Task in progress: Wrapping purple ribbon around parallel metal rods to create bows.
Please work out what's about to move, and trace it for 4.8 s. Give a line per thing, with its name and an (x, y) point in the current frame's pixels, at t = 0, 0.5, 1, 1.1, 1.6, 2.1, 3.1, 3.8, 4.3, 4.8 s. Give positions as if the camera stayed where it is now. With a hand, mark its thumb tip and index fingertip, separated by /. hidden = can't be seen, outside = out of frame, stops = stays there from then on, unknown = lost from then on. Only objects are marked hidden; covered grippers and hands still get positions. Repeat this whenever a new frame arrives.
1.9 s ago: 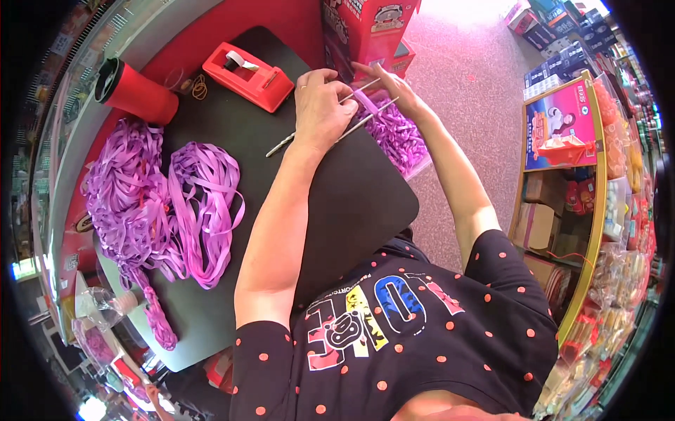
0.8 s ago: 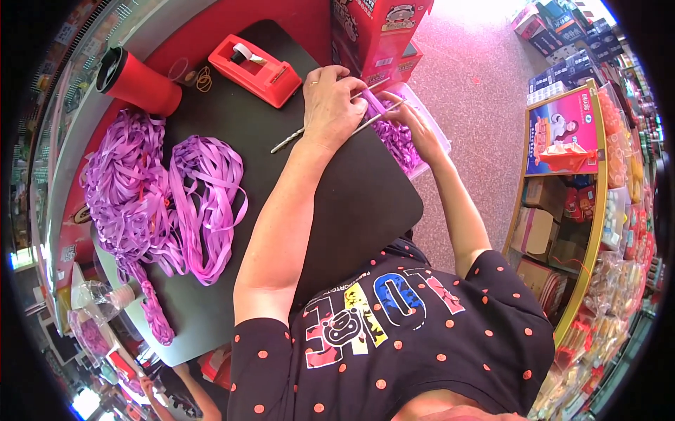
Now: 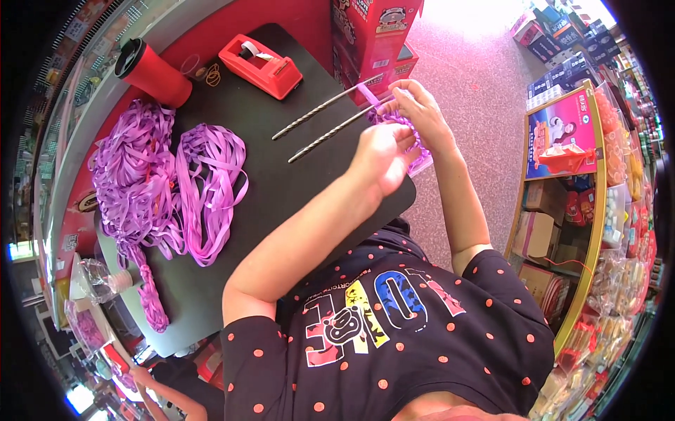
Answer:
piece of clear tape: hidden hidden hidden hidden (272, 49) (279, 44) hidden (406, 117) hidden hidden
left hand: (399, 124)/(412, 123) (372, 102)/(399, 100) (369, 100)/(398, 91) (367, 101)/(398, 91) (371, 100)/(401, 99) (370, 98)/(397, 101) (373, 96)/(414, 93) (408, 117)/(381, 102) (410, 120)/(386, 100) (413, 123)/(381, 102)
right hand: (395, 90)/(390, 89) (401, 88)/(394, 89) (330, 40)/(321, 39) (305, 38)/(297, 42) (277, 51)/(286, 54) (286, 38)/(291, 44) (325, 69)/(333, 61) (416, 120)/(414, 117) (434, 108)/(424, 106) (428, 107)/(423, 106)

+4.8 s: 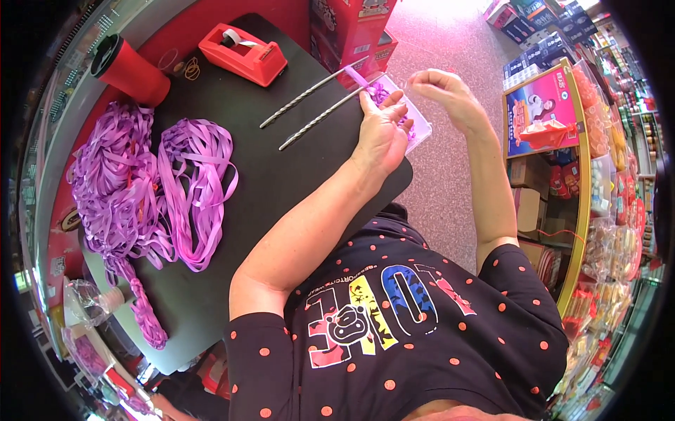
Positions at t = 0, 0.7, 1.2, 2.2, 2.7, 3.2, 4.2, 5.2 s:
left hand: (402, 103)/(367, 86) (406, 105)/(366, 91) (407, 105)/(369, 84) (406, 107)/(374, 85) (400, 112)/(363, 100) (401, 112)/(366, 93) stops
right hand: (416, 87)/(410, 86) (360, 84)/(363, 84) (365, 77)/(368, 75) (383, 55)/(374, 60) (358, 86)/(340, 93) (360, 82)/(351, 88) (357, 80)/(353, 86) (363, 81)/(370, 75)

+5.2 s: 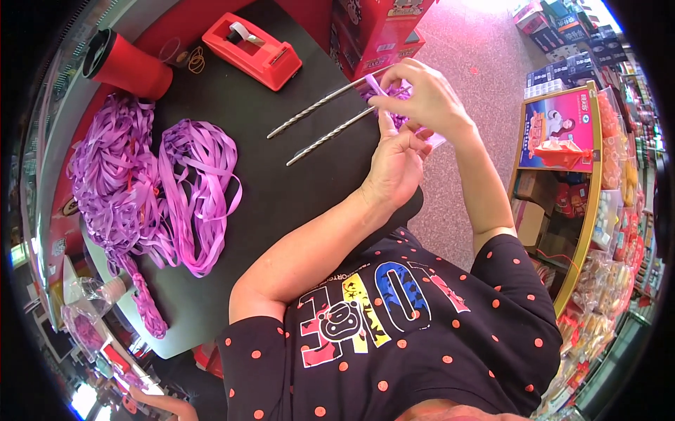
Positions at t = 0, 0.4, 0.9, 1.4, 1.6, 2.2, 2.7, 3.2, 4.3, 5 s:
purple ribbon strip: hidden hidden hidden hidden hidden hidden hidden hidden (166, 127) (275, 352)
left hand: (425, 141)/(389, 100) (429, 145)/(390, 104) (427, 141)/(395, 94) (427, 141)/(390, 103) (428, 142)/(391, 102) (430, 141)/(391, 103) (426, 143)/(396, 92) (406, 183)/(422, 146) (163, 135)/(159, 129) (275, 336)/(279, 330)
right hand: (389, 91)/(397, 84) (402, 80)/(409, 76) (380, 99)/(395, 89) (386, 93)/(398, 86) (389, 90)/(397, 85) (396, 94)/(398, 87) (397, 64)/(394, 72) (384, 72)/(374, 68) (447, 152)/(444, 144) (432, 171)/(417, 152)

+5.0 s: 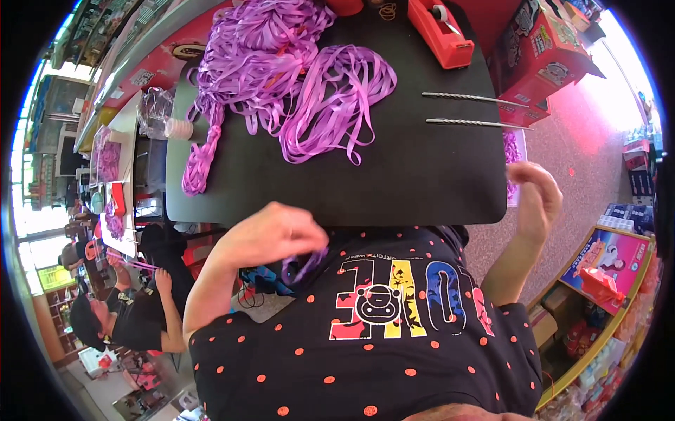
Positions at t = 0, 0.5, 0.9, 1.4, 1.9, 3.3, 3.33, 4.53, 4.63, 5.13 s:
purple ribbon strip: (304, 265) (508, 173) (547, 109) (497, 108) (497, 111) (476, 135) (476, 135) (504, 179) (504, 178) (517, 184)
left hand: (316, 250)/(323, 248) (546, 116)/(552, 111) (546, 97)/(549, 95) (494, 85)/(498, 83) (498, 102)/(495, 97) stops
right hand: (524, 184)/(520, 162) (563, 160)/(546, 156) (552, 125)/(549, 124) (504, 113)/(496, 114) (501, 115)/(492, 115) (462, 168)/(463, 165) (461, 170)/(462, 166) (494, 260)/(497, 258) (492, 259)/(497, 257) (514, 269)/(517, 265)

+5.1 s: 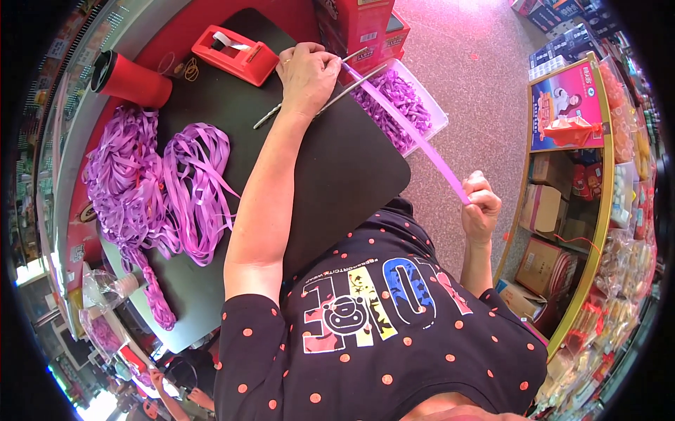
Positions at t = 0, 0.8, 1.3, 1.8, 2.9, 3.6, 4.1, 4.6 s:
purple ribbon strip: (409, 128) (425, 118) (325, 28) (355, 76) (381, 103) (353, 75) (346, 67) (354, 77)
right hand: (464, 209)/(464, 202) (526, 217)/(523, 184) outside (320, 8)/(300, 22) (446, 135)/(427, 121) (451, 52)/(393, 36) (342, 18)/(321, 22) (387, 86)/(380, 87)

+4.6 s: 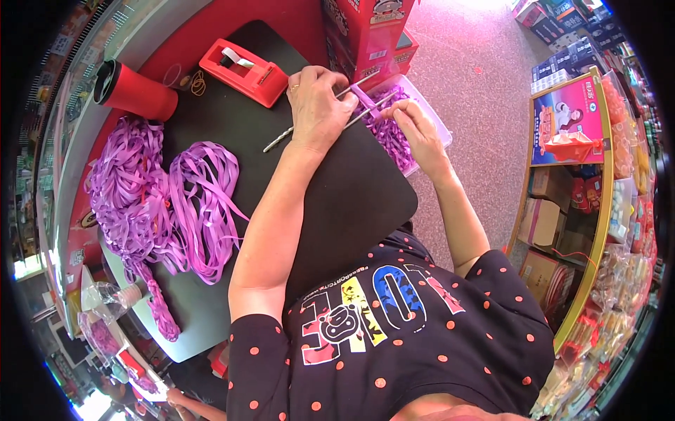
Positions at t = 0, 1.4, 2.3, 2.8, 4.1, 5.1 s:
piece of clear tape: hidden hidden (273, 56) (283, 64) hidden (369, 95)
left hand: (348, 95)/(344, 84) (361, 106)/(387, 97) (370, 101)/(403, 98) (366, 100)/(412, 87) (408, 117)/(383, 98) (411, 120)/(392, 98)
right hand: (398, 112)/(391, 112) (276, 38)/(275, 33) (282, 54)/(289, 61) (287, 68)/(294, 68) (423, 113)/(416, 103) (371, 95)/(377, 95)

